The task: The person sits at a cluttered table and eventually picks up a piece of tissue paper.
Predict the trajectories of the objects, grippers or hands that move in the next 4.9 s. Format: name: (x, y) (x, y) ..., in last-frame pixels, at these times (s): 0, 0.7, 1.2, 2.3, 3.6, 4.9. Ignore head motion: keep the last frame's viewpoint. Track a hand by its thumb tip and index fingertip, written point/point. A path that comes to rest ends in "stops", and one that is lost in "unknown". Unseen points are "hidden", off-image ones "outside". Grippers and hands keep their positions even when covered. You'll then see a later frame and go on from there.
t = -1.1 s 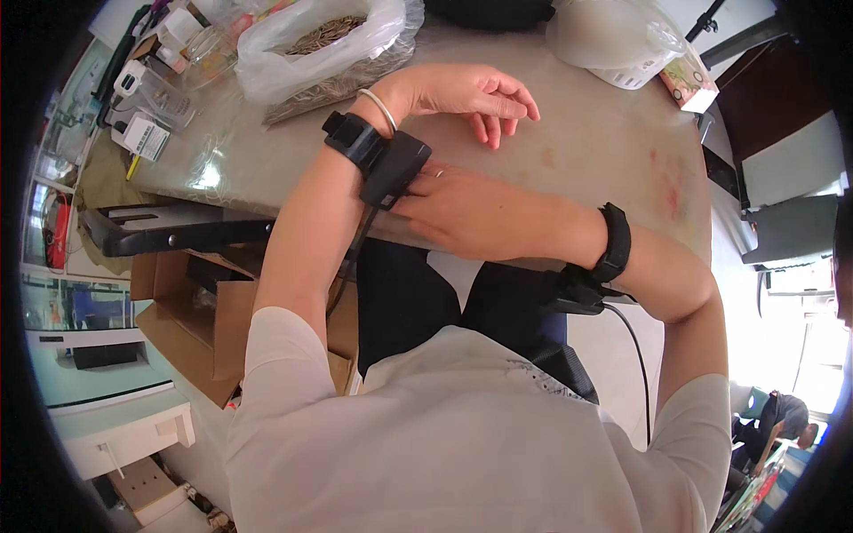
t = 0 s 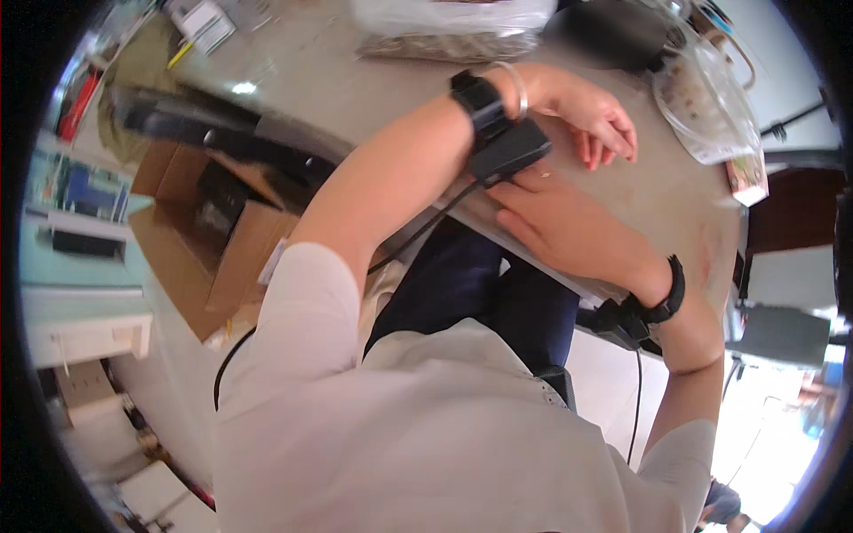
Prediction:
left hand: (633, 160)/(628, 165) (633, 117)/(636, 127) (615, 122)/(619, 130) (613, 156)/(606, 164) (615, 159)/(609, 166) (622, 164)/(620, 171)
right hand: (504, 221)/(483, 191) (519, 205)/(504, 181) (519, 211)/(514, 199) (496, 232)/(466, 181) (496, 232)/(469, 184) (495, 233)/(471, 192)

